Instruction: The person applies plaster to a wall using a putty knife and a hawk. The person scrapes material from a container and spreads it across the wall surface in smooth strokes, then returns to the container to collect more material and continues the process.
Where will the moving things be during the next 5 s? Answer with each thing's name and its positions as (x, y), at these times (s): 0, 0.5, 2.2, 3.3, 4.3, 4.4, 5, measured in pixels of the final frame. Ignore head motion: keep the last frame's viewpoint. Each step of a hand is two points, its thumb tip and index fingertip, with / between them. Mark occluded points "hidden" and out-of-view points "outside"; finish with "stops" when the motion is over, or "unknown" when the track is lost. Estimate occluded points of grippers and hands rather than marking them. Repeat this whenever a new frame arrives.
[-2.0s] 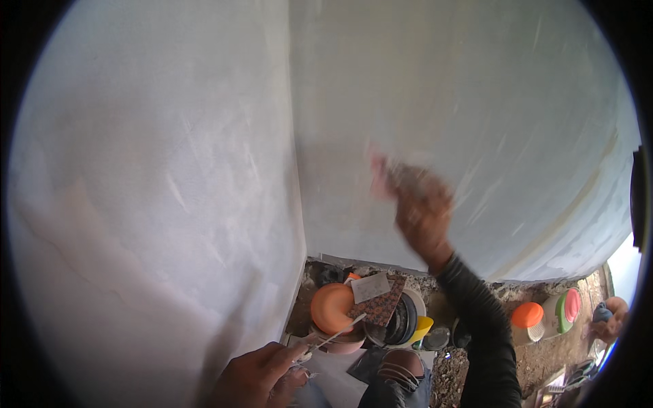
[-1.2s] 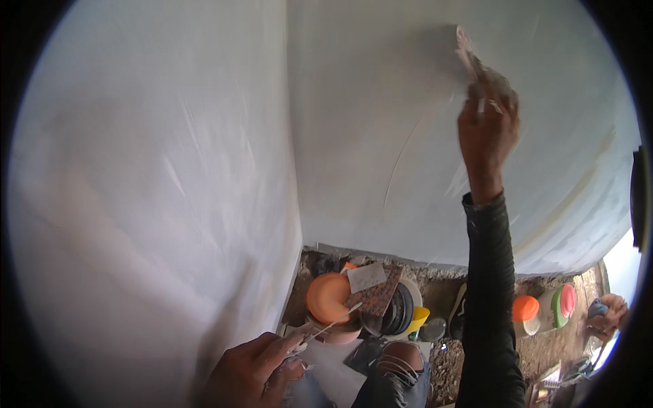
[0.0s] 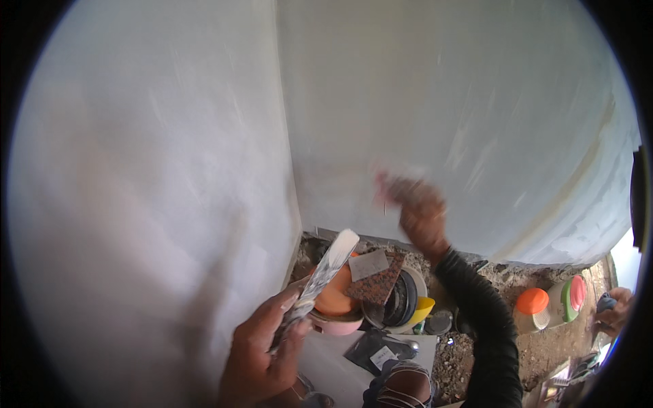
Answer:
wide pink plaster scraper: (396, 189) (363, 234) hidden (417, 183) (483, 192) (472, 204) (578, 127)
narrow metal putty knife: (314, 286) (385, 325) (373, 286) (354, 303) (355, 308) (349, 308) (358, 307)
left hand: (307, 325)/(302, 290) (368, 355)/(368, 332) (368, 314)/(363, 299) (344, 334)/(343, 317) (344, 336)/(347, 323) (337, 337)/(338, 324) (349, 337)/(354, 330)
right hand: (407, 206)/(391, 188) (366, 253)/(360, 240) unknown

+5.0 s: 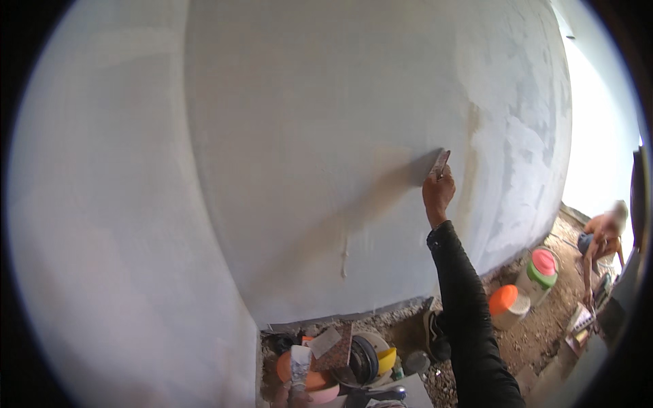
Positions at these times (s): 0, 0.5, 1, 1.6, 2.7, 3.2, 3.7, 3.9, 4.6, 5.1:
wide pink plaster scraper: (441, 162) (285, 125) (346, 281) (431, 190) (411, 186) (347, 138) (427, 87) (348, 68) (384, 58) (459, 146)
narrow metal putty knife: (299, 369) (304, 366) (284, 383) (287, 376) (265, 359) (273, 356) (267, 356) (264, 354) (279, 356) (291, 348)
left hand: (301, 392)/(305, 388) (302, 387)/(304, 380) outside/(283, 395) (285, 399)/(285, 389) (281, 386)/(271, 375) (283, 384)/(275, 374) (275, 377)/(274, 374) (271, 378)/(273, 377) (281, 374)/(284, 374) (292, 363)/(296, 366)
right hand: (435, 171)/(439, 164) (306, 137)/(290, 128) (354, 297)/(342, 285) (430, 204)/(432, 192) (413, 193)/(409, 180) (358, 155)/(353, 141) (420, 97)/(423, 88) (359, 89)/(351, 74) (401, 70)/(382, 63) (463, 152)/(462, 138)

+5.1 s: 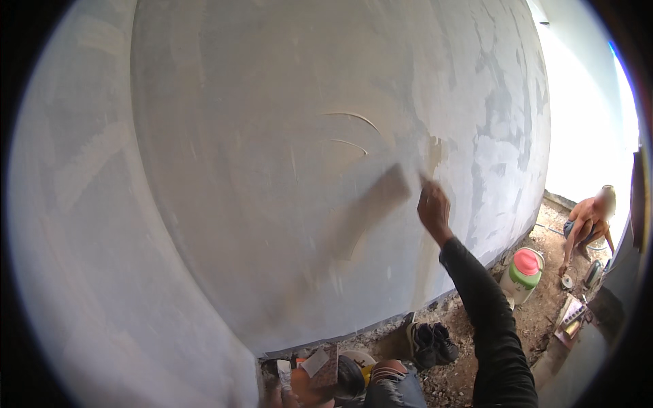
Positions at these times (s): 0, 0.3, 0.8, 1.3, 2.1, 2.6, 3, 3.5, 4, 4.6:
wide pink plaster scraper: (423, 180) (374, 88) (387, 116) (414, 163) (400, 157) (395, 171) (322, 234) (407, 205) (417, 231) (287, 266)
narrow metal putty knife: (285, 377) (282, 383) (296, 381) (287, 383) (297, 386) (288, 390) (299, 390) (306, 390) (307, 390) (298, 393)
left hand: (287, 390)/(291, 391) (287, 397)/(289, 396) (299, 394)/(300, 393) (290, 397)/(288, 392) (298, 398)/(301, 397) (291, 402)/(293, 401) (300, 401)/(303, 400) (308, 403)/(301, 396) (305, 401)/(308, 398) (300, 405)/(300, 399)
right hand: (428, 185)/(427, 170) (373, 106)/(368, 91) (399, 127)/(382, 125) (407, 177)/(411, 165) (410, 172)/(396, 158) (386, 187)/(389, 181) (330, 246)/(309, 237) (414, 220)/(407, 203) (419, 237)/(426, 226) (301, 271)/(284, 263)

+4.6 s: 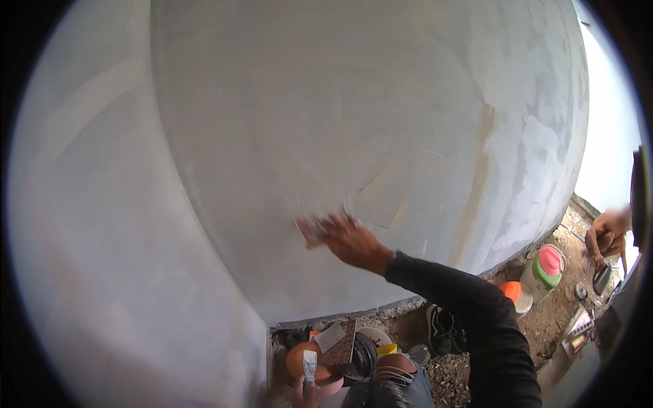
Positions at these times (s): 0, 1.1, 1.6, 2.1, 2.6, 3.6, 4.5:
wide pink plaster scraper: (318, 228) (251, 181) (431, 157) (476, 134) (492, 90) (486, 108) (460, 235)
narrow metal putty knife: (309, 369) (307, 366) (305, 371) (304, 366) (319, 360) (325, 354) (325, 357)
left hand: (310, 383)/(311, 376) (307, 381)/(310, 374) (296, 370)/(301, 365) (312, 360)/(316, 357) (321, 358)/(324, 356) (321, 360)/(324, 359) (322, 368)/(324, 367)
right hand: (333, 235)/(316, 224) (270, 180)/(260, 176) (436, 168)/(428, 152) (482, 155)/(477, 141) (502, 103)/(492, 93) (495, 123)/(487, 118) (468, 239)/(460, 230)

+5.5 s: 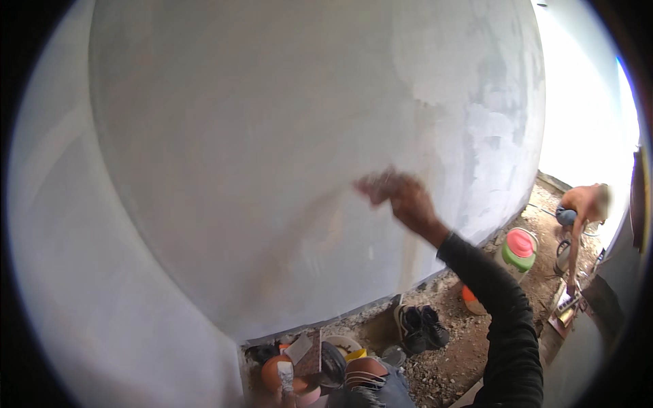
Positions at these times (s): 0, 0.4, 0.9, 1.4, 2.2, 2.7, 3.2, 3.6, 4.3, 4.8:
wide pink plaster scraper: (377, 187) (423, 78) (443, 165) (426, 102) (441, 238) (415, 224) (423, 284) (412, 252) (375, 263) (382, 293)
narrow metal putty knife: (287, 379) (289, 370) (301, 366) (298, 369) (305, 369) (304, 357) (342, 321) (346, 306) (299, 315) (280, 316)
left hand: (288, 390)/(291, 385) (291, 382)/(296, 382) (302, 382)/(297, 375) (299, 379)/(300, 376) (306, 382)/(308, 379) (306, 370)/(303, 364) (341, 339)/(341, 333) (346, 324)/(347, 318) (301, 333)/(304, 331) (286, 336)/(290, 333)
right hand: (394, 192)/(370, 187) (441, 90)/(427, 84) (448, 171)/(438, 162) (440, 110)/(425, 101) (441, 244)/(435, 233) (424, 235)/(414, 228) (425, 289)/(424, 281) (417, 260)/(416, 247) (363, 278)/(374, 263) (388, 300)/(383, 293)

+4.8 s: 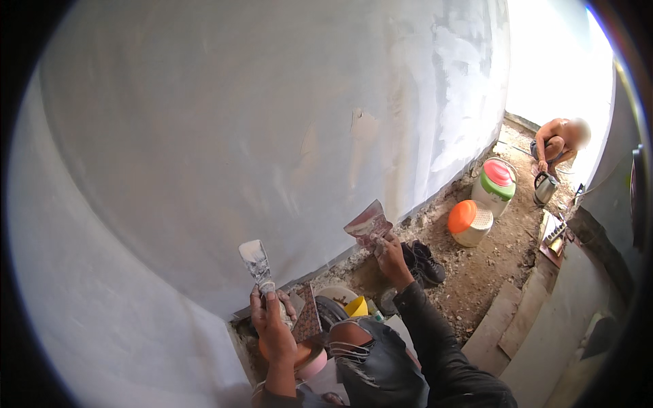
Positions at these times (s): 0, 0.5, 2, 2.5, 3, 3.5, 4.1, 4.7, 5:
wide pink plaster scraper: (368, 225) (388, 98) (320, 198) (283, 202) (364, 87) (307, 255) (245, 177) (294, 242) (264, 103)
narrow metal putty knife: (259, 269) (265, 272) (251, 268) (230, 275) (224, 275) (230, 276) (221, 285) stops
left hand: (272, 292)/(276, 289) (274, 290)/(276, 290) (264, 291)/(262, 284) (245, 295)/(244, 289) (238, 295)/(237, 289) (244, 296)/(244, 290) (237, 301)/(235, 295) stops
right hand: (377, 232)/(369, 226) (395, 117)/(386, 97) (338, 199)/(322, 189) (300, 216)/(282, 203) (367, 104)/(359, 88) (319, 267)/(302, 253) (262, 193)/(240, 179) (309, 254)/(292, 242) (278, 125)/(274, 114)

